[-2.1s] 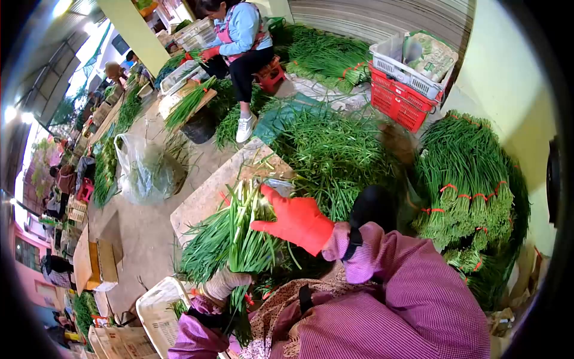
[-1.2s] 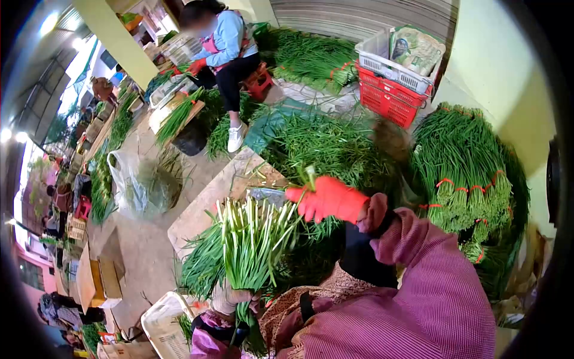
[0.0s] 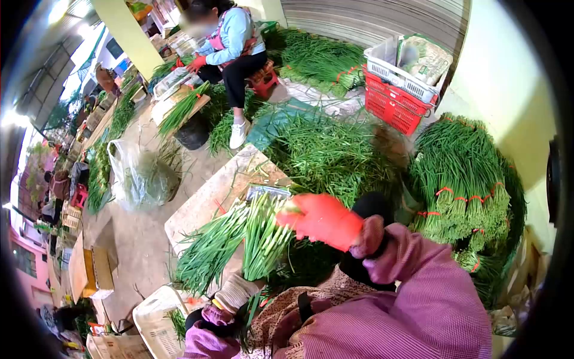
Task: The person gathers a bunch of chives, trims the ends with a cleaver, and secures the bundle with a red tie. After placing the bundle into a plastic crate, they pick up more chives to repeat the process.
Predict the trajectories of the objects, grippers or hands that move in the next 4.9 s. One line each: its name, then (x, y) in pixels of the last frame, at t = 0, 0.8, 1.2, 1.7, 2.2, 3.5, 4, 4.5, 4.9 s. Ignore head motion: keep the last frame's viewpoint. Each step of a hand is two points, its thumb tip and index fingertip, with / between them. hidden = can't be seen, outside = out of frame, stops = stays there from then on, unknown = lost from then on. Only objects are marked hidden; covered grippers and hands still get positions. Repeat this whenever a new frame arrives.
bunch of green chives: (264, 242) (255, 234) (252, 236) (250, 243) (228, 252) (229, 267) (234, 265) (256, 262) (292, 282)
left hand: (269, 278)/(262, 252) (246, 269)/(238, 250) (251, 269)/(242, 249) (245, 279)/(237, 256) (235, 285)/(239, 272) (226, 306)/(236, 301) (229, 307)/(237, 304) (257, 300)/(243, 279) (297, 332)/(266, 297)
right hand: (280, 213)/(292, 220) (281, 200)/(277, 216) (277, 229)/(277, 219) (286, 222)/(286, 213) (311, 169)/(309, 180) (298, 169)/(303, 159) (293, 185)/(286, 194) (276, 229)/(251, 245) (274, 253)/(252, 264)

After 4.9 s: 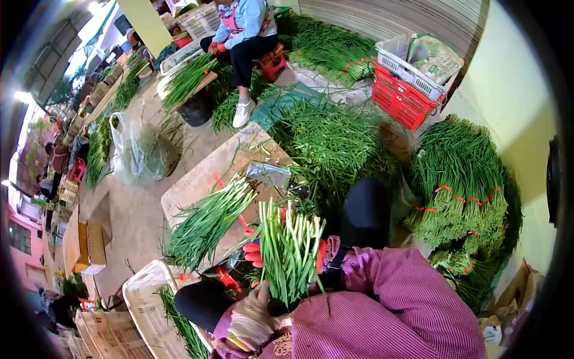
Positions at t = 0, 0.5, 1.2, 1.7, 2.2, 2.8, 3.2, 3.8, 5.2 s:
bunch of green chives: (287, 260) (291, 260) (285, 261) (286, 262) (288, 261) (296, 262) (301, 258) (299, 257) (293, 259)
left hand: (287, 314)/(259, 275) (292, 283)/(297, 268) (281, 274)/(290, 266) (273, 270)/(293, 269) (279, 273)/(289, 267) (293, 275)/(292, 267) (300, 285)/(298, 274) (292, 275)/(294, 266) (289, 278)/(290, 267)
right hand: (271, 227)/(247, 238) (282, 208)/(269, 221) (311, 152)/(316, 147) (293, 168)/(294, 167) (285, 166)/(286, 161) (285, 230)/(290, 219) (292, 179)/(291, 173) (304, 166)/(307, 166) (332, 165)/(333, 165)

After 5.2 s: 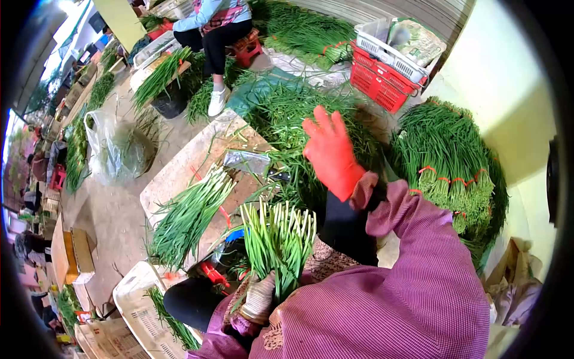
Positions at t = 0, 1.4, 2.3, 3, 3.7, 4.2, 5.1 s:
bunch of green chives: (278, 250) (275, 251) (266, 256) (271, 253) (270, 257) (273, 255) (268, 257)
left hand: (277, 269)/(276, 258) (277, 269)/(274, 258) (265, 264)/(277, 261) (270, 266)/(272, 259) stops
right hand: (313, 149)/(313, 149) (284, 238)/(305, 216) (276, 251)/(290, 232) (275, 231)/(287, 219) (271, 236)/(272, 237) (265, 227)/(275, 218) (270, 241)/(290, 228)

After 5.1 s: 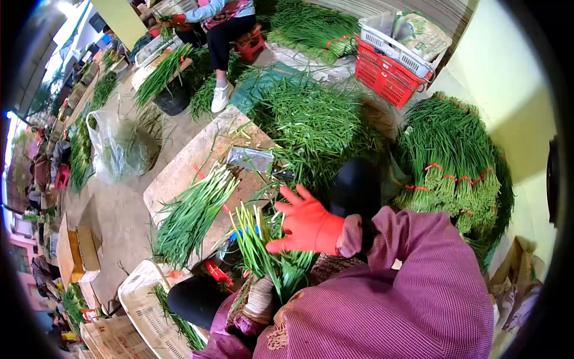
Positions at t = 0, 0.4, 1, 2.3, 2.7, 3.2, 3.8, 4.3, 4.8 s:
bunch of green chives: (272, 257) (270, 256) (277, 259) (289, 248) (266, 257) (265, 257) (262, 255) (266, 257) (262, 218)
left hand: (274, 268)/(285, 263) (271, 265)/(284, 262) (266, 263)/(284, 259) (266, 261)/(282, 257) (255, 252)/(274, 247) (255, 261)/(273, 256) (243, 255)/(256, 248) (279, 289)/(280, 270) (237, 269)/(189, 236)
right hand: (273, 242)/(294, 228) (276, 245)/(288, 236) (278, 208)/(286, 207) (272, 159)/(275, 159) (282, 192)/(304, 185) (308, 134)/(323, 119) (252, 216)/(241, 212) (238, 231)/(226, 222) (234, 174)/(236, 167)

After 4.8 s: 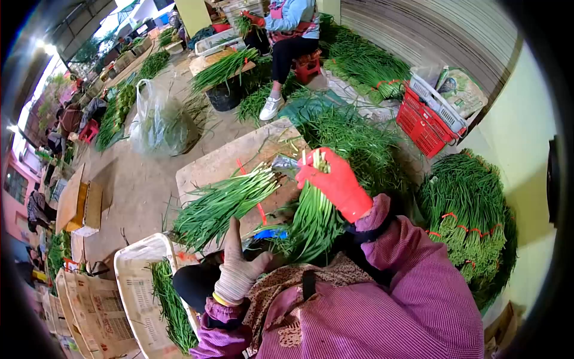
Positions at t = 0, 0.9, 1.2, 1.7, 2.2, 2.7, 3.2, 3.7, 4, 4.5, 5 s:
bunch of green chives: (314, 214) (261, 250) (271, 261) (277, 249) (286, 257) (192, 259) (217, 204) (227, 204) (222, 202) stops
left hand: (273, 257)/(233, 216) (242, 230)/(250, 217) (244, 237)/(249, 213) (254, 237)/(271, 222) (271, 231)/(279, 223) (174, 227)/(176, 217) (222, 186)/(216, 173) (241, 187)/(234, 174) (234, 186)/(229, 173) (254, 189)/(250, 168) (260, 198)/(244, 167)
right hand: (301, 170)/(303, 165) (269, 266)/(268, 230) (285, 205)/(289, 206) (258, 212)/(268, 210) (250, 209)/(246, 191) (294, 156)/(293, 154) (260, 188)/(261, 189) (310, 124)/(316, 117) (276, 170)/(278, 166) (303, 130)/(304, 132) (279, 138)/(279, 129)

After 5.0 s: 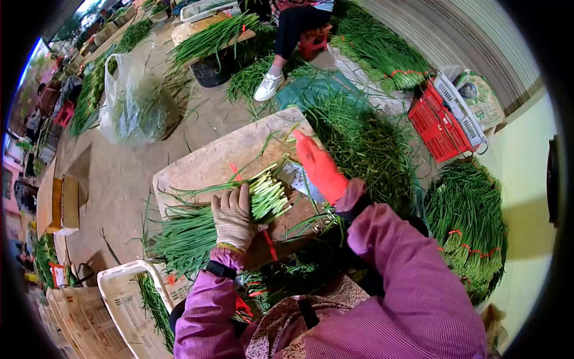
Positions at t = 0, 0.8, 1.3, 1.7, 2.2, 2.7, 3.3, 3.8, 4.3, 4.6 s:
bunch of green chives: (215, 220) (215, 223) (203, 224) stops
bunch of green chives: hidden hidden hidden hidden (201, 328) (201, 315) (190, 340) (198, 335) (194, 344) (190, 343)
left hand: (265, 223)/(244, 183) (263, 225)/(247, 191) (254, 210)/(247, 187) (137, 291)/(125, 270) (219, 348)/(200, 348) (225, 340)/(208, 340) (197, 353)/(202, 352) (217, 350)/(213, 351) outside outside/(196, 358)
right hand: (297, 147)/(295, 132) (285, 156)/(283, 160) (246, 225)/(231, 188) (255, 219)/(237, 183) (243, 188)/(230, 160) (218, 226)/(201, 207) (153, 273)/(141, 264) (163, 310)/(154, 303) (155, 313)/(155, 305) (159, 348)/(175, 341)

